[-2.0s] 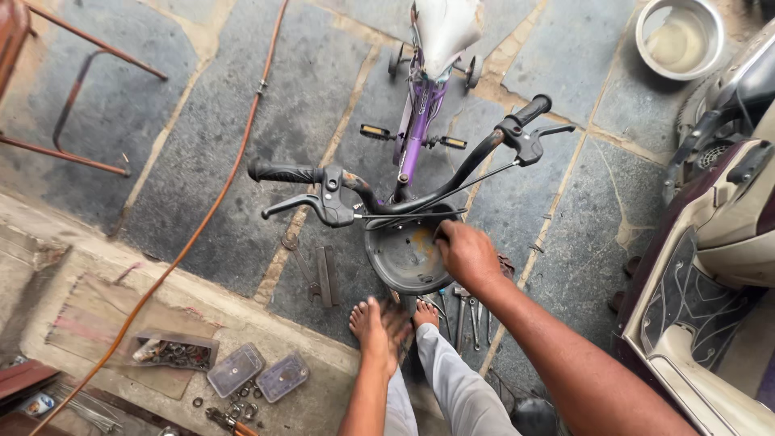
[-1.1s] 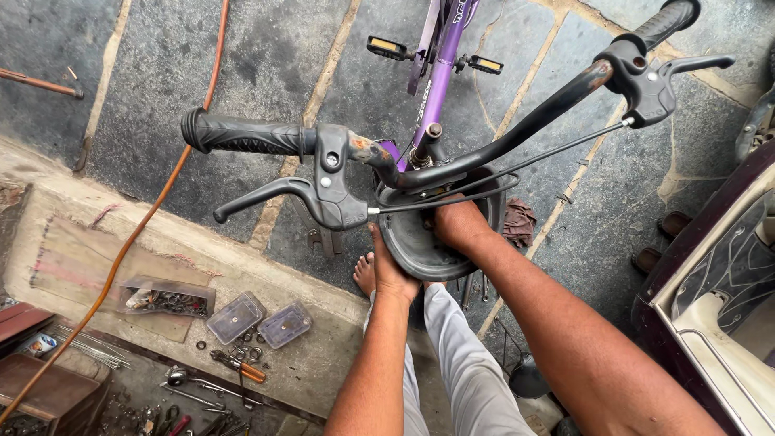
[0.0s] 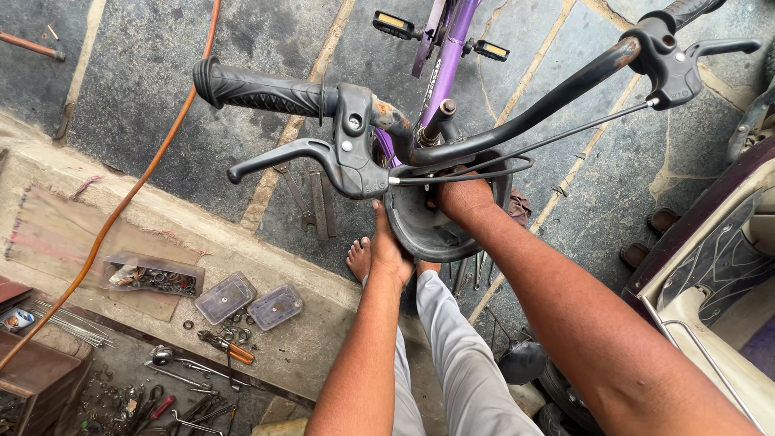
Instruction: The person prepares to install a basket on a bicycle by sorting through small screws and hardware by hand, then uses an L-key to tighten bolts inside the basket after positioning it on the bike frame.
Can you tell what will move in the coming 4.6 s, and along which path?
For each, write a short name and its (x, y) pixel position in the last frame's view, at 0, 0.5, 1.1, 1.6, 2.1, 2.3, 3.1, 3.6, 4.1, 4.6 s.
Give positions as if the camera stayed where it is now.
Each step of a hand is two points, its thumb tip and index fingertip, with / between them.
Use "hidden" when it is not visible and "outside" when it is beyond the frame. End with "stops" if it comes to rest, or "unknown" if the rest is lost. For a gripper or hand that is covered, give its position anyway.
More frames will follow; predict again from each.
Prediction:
clear plastic box with brown-stained lid: (275, 306) (275, 306) (275, 306) (275, 306) (298, 316) (304, 314) (303, 381) outside (298, 430) (298, 430)
clear hinged plastic box of screws: (225, 297) (225, 297) (225, 297) (225, 297) (225, 297) (225, 297) (225, 297) (225, 297) (267, 303) (279, 303)
left hand: (374, 206)/(409, 203) (389, 341)/(396, 339) (407, 411)/(405, 412) (380, 400)/(380, 401) (298, 323)/(281, 334) (301, 317)/(279, 330) (307, 399)/(303, 397) (306, 419)/(306, 424) (257, 308)/(242, 317) (285, 319)/(284, 324)
right hand: (432, 203)/(440, 187) (450, 214)/(461, 200) (362, 279)/(346, 291) (369, 299)/(351, 307) (378, 295)/(376, 304) (389, 277)/(391, 277) (440, 257)/(442, 248) (433, 264)/(437, 255) (417, 265)/(417, 257) (408, 266)/(405, 261)

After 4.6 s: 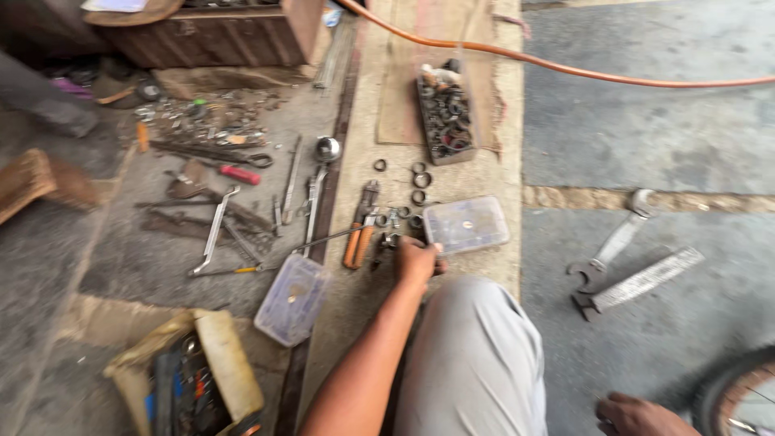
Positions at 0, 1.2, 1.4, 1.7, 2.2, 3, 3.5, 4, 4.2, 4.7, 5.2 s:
small metal washer: hidden hidden hidden hidden hidden (384, 221) (246, 318) hidden hidden hidden hidden
left hand: (442, 241)/(429, 243) (430, 228)/(419, 222) (409, 188)/(399, 172) (397, 219)/(395, 211) (399, 232)/(397, 208) (389, 231)/(381, 216) (258, 322)/(252, 311) (250, 335)/(239, 324) (400, 269)/(397, 258) (491, 176)/(491, 179) (424, 153)/(420, 152)
right hand: (600, 423)/(601, 412) (588, 419)/(593, 410) (593, 423)/(599, 415) (597, 428)/(605, 421) (597, 430)/(602, 418) (597, 429)/(602, 418) (594, 427)/(590, 410) (615, 418)/(606, 408) (565, 342)/(556, 322) (514, 190)/(511, 183) (504, 227)/(497, 220)

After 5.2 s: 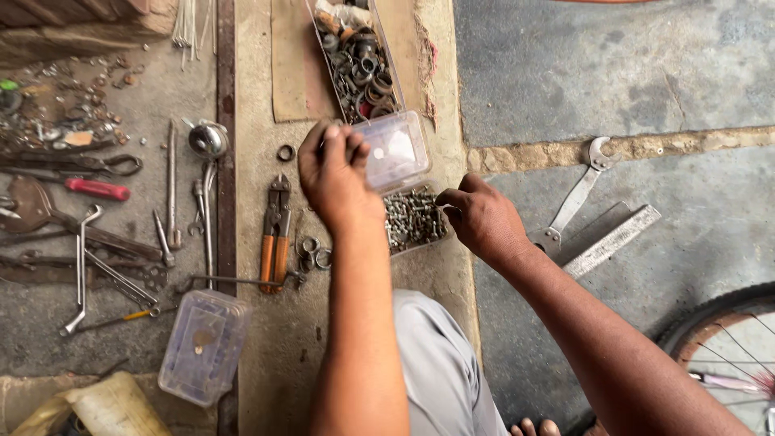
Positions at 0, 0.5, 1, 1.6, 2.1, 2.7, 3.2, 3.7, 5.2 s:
small metal washer: hidden (341, 154) (341, 155) (343, 160) (356, 160) (426, 172) (403, 153) hidden hidden
small silver bolt: hidden hidden hidden hidden (427, 218) (433, 169) hidden hidden hidden
left hand: (336, 129)/(331, 125) (332, 144)/(326, 129) (332, 146)/(329, 132) (333, 147)/(330, 134) (350, 142)/(356, 131) (428, 162)/(430, 160) (401, 145)/(398, 155) (410, 173)/(402, 178) (403, 155)/(400, 160)
right hand: (449, 214)/(440, 205) (433, 215)/(431, 203) (426, 216)/(433, 205) (435, 219)/(439, 209) (414, 220)/(419, 211) (434, 162)/(442, 167) (417, 216)/(418, 203) (440, 209)/(445, 201) (420, 220)/(418, 206)

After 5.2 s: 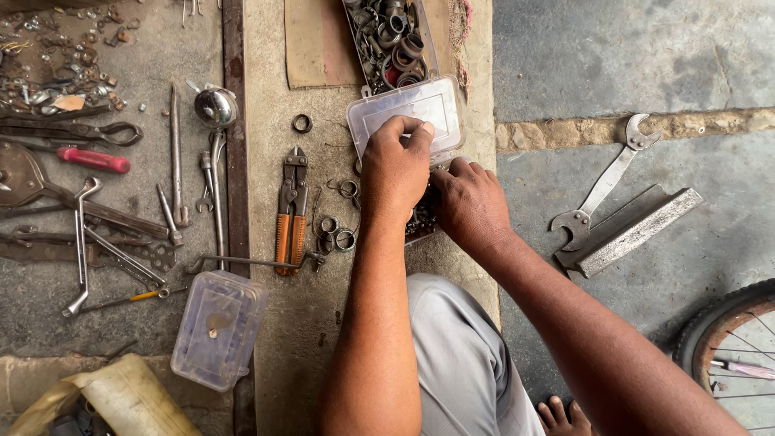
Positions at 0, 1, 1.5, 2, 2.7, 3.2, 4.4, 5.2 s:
small metal washer: hidden (487, 147) (545, 185) (676, 293) (737, 430) outside outside (639, 358)
small silver bolt: hidden (499, 146) (551, 178) (694, 295) outside outside (733, 425) hidden
left hand: (429, 125)/(422, 130) (483, 144)/(482, 139) (538, 188)/(543, 175) (677, 290)/(682, 279) outside/(756, 424) outside outside/(724, 421) (643, 328)/(647, 325)
right hand: (438, 198)/(436, 181) (507, 129)/(499, 126) (575, 165)/(555, 146) (758, 301)/(714, 262) outside outside/(732, 417) (746, 420)/(733, 394) (720, 424)/(705, 399)

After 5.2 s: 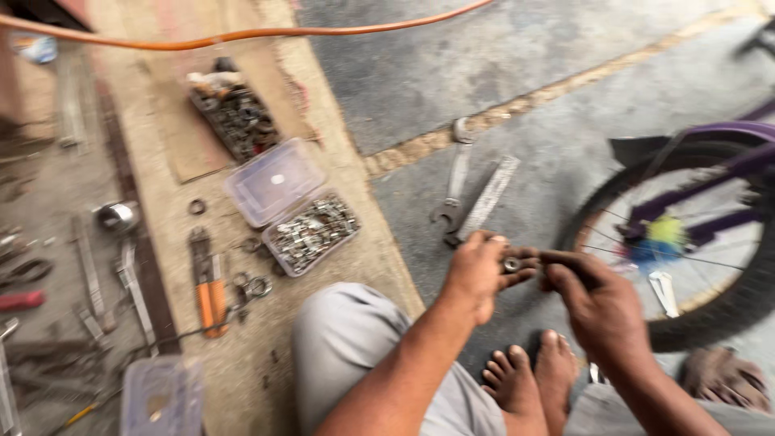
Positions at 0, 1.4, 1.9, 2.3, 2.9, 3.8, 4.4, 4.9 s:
small metal washer: (511, 263) (535, 268) (536, 268) (550, 264) (525, 249) hidden hidden hidden
small silver bolt: hidden (534, 270) (528, 262) (540, 260) (519, 245) (449, 185) (437, 183) (443, 192)
left hand: (500, 239)/(504, 237) (523, 258)/(527, 252) (521, 256)/(527, 251) (526, 251)/(530, 245) (513, 234)/(511, 238) (443, 198)/(447, 198) (439, 205)/(445, 207) (436, 205)/(442, 208)
right hand: (554, 270)/(543, 261) (551, 271)/(534, 259) (554, 269)/(537, 257) (566, 259)/(551, 250) (538, 250)/(528, 241) (373, 217)/(369, 214) (324, 225)/(318, 218) (348, 197)/(343, 191)

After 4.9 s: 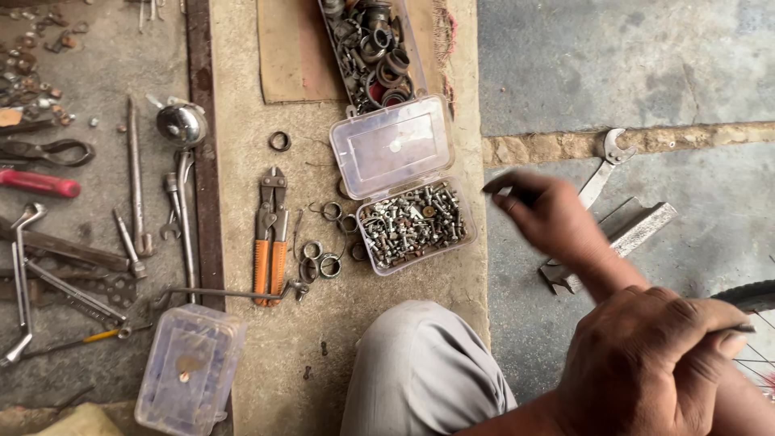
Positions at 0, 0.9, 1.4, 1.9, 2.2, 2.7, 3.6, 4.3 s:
right hand: (496, 199)/(490, 186) (488, 202)/(475, 188) (463, 228)/(440, 224) (457, 235)/(425, 230) (479, 220)/(460, 216) (452, 228)/(430, 225) (428, 260)/(418, 259) (447, 217)/(441, 203)

